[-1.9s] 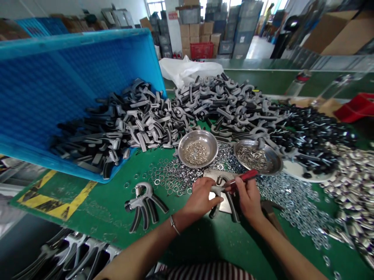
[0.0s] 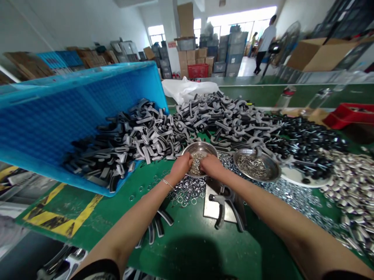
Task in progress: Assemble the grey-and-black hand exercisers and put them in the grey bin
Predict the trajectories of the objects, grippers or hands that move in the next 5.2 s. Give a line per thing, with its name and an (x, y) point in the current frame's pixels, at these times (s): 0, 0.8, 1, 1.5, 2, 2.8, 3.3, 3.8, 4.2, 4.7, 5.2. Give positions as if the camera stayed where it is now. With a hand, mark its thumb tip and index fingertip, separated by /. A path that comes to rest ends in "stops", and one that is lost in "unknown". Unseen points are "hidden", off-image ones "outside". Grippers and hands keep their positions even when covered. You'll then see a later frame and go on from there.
red-handled awl: (248, 186) (254, 193) stops
wooden-handled claw hammer: (281, 224) (281, 224) (281, 224) (281, 224) (281, 224) (287, 238) (251, 201) (275, 232) (277, 234) (279, 234) (282, 236)
left hand: (192, 161)/(193, 161) (225, 183)/(225, 186) (225, 184)/(224, 187) (224, 189)/(224, 189) (222, 190)/(222, 190) (224, 212)/(226, 203) (221, 202)/(220, 199) (191, 163)/(192, 165) (196, 160)/(197, 161) (203, 199)/(205, 198) (218, 205)/(216, 202)
right hand: (197, 167)/(197, 162) (249, 201)/(248, 202) (247, 200)/(246, 203) (228, 198)/(227, 201) (235, 210)/(225, 203) (290, 250)/(281, 246) (251, 203)/(250, 214) (276, 232)/(267, 244) (274, 232)/(267, 242) (275, 233)/(267, 241) (272, 236)/(269, 246)

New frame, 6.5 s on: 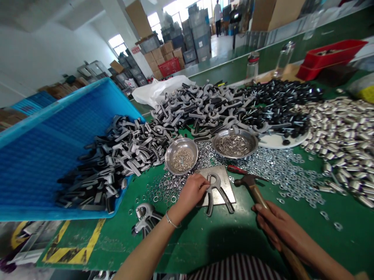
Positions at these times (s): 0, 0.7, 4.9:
wooden-handled claw hammer: (262, 205) (263, 204) (291, 225)
left hand: (209, 186)/(209, 187) (207, 198)/(213, 187) (219, 253)/(226, 248)

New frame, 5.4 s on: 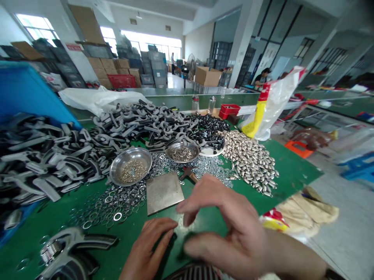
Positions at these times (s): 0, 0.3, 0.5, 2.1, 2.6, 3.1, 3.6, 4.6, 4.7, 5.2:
silver coil spring: hidden hidden hidden (186, 195) (178, 189) (170, 184) (173, 189) (88, 227) (87, 224) (146, 190)
short grey-and-black exerciser handle: hidden hidden hidden hidden hidden (26, 185) (158, 199) (99, 235) (100, 231) (154, 197)
left hand: (171, 233)/(176, 226) (187, 215)/(192, 214) (213, 191)/(213, 192) (183, 197)/(184, 196) (134, 191)/(136, 186) (43, 188)/(22, 180) (159, 208)/(157, 191) (98, 220)/(109, 225) (99, 216)/(109, 221) (150, 188)/(155, 188)
right hand: (197, 220)/(189, 205) (241, 183)/(239, 183) (243, 180)/(246, 181) (187, 191)/(187, 192) unknown

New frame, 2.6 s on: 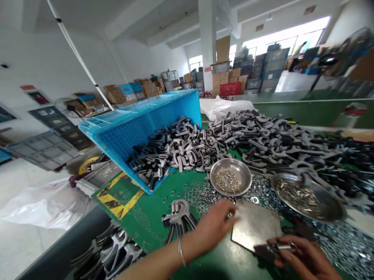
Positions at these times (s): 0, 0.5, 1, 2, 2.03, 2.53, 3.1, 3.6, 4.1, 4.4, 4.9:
silver coil spring: (293, 260) (277, 238) (287, 256) (199, 219) (199, 215) (249, 226) (247, 223) (246, 216) (251, 218) (255, 223) (255, 240)
short grey-and-black exerciser handle: hidden (177, 161) (255, 242) (203, 233) (204, 230) (260, 245) (258, 242) (259, 238) (263, 242) (272, 249) (269, 270)
black-knobbed adjusting screw: hidden hidden hidden hidden hidden hidden hidden hidden outside (296, 260) (278, 270)
left hand: (235, 215)/(237, 209) (182, 167)/(177, 157) (256, 257)/(255, 230) (207, 221)/(209, 229) (208, 218)/(210, 225) (258, 229)/(261, 232) (258, 228)/(258, 231) (257, 221)/(257, 227) (267, 223)/(267, 232) (270, 228)/(274, 239) (269, 251)/(271, 261)

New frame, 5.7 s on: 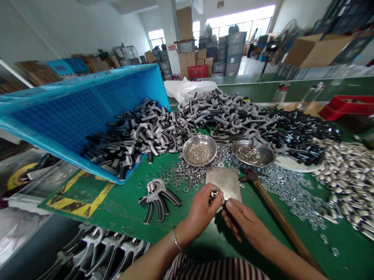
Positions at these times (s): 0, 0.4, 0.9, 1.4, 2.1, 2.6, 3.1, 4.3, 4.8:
wooden-handled claw hammer: (278, 215) (278, 215) (278, 215) (278, 215) (278, 215) (278, 215) (269, 205) (252, 190) (278, 212)
silver coil spring: (214, 192) (212, 193) (217, 199) (221, 194) (235, 191) (229, 177) (229, 177) hidden (230, 184)
short grey-and-black exerciser handle: (220, 205) (218, 205) (220, 211) (229, 204) (226, 190) (224, 183) (224, 183) (222, 183) (220, 182)
black-knobbed adjusting screw: (224, 204) (222, 205) (224, 211) (228, 206) (228, 195) (227, 189) (227, 189) hidden (226, 191)
left hand: (220, 192)/(220, 197) (219, 195)/(219, 200) (226, 201)/(224, 206) (227, 193)/(229, 196) (237, 191)/(237, 191) (231, 161)/(232, 163) (222, 165)/(223, 164) (229, 192)/(219, 166) (217, 152)/(214, 140)
right hand: (225, 202)/(224, 218) (226, 207)/(225, 220) (226, 210)/(223, 229) (234, 203)/(231, 219) (239, 198)/(236, 220) (262, 225)/(255, 231) (274, 216)/(271, 204) (257, 195)/(247, 177) (236, 189)/(230, 179)

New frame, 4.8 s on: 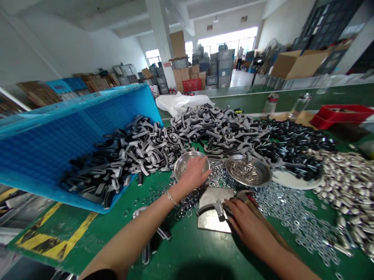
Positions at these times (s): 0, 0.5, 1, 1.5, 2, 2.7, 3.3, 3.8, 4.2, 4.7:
silver coil spring: (227, 208) (229, 212) (241, 199) (229, 240) (230, 246) (229, 247) (228, 218) (227, 200) stops
short grey-and-black exerciser handle: (215, 208) (216, 210) (228, 202) (221, 256) (228, 277) (228, 277) outside (219, 214) stops
hooked grey-and-black exerciser handle: hidden (205, 145) (191, 136) (208, 230) (212, 238) (215, 242) (229, 258) (217, 203) stops
left hand: (209, 172)/(206, 159) (208, 147)/(207, 144) (193, 143)/(191, 134) (210, 234)/(212, 236) (216, 246)/(218, 249) (217, 249)/(219, 247) outside/(226, 251) (232, 194)/(223, 189) (239, 170)/(238, 171) (239, 168)/(239, 171)
right hand: (233, 216)/(225, 204) (237, 216)/(228, 209) (239, 198)/(238, 197) (221, 245)/(220, 226) (227, 255)/(228, 253) (225, 255)/(225, 256) (229, 264)/(223, 260) (247, 175)/(248, 177) (245, 171)/(243, 171) (248, 184)/(245, 184)

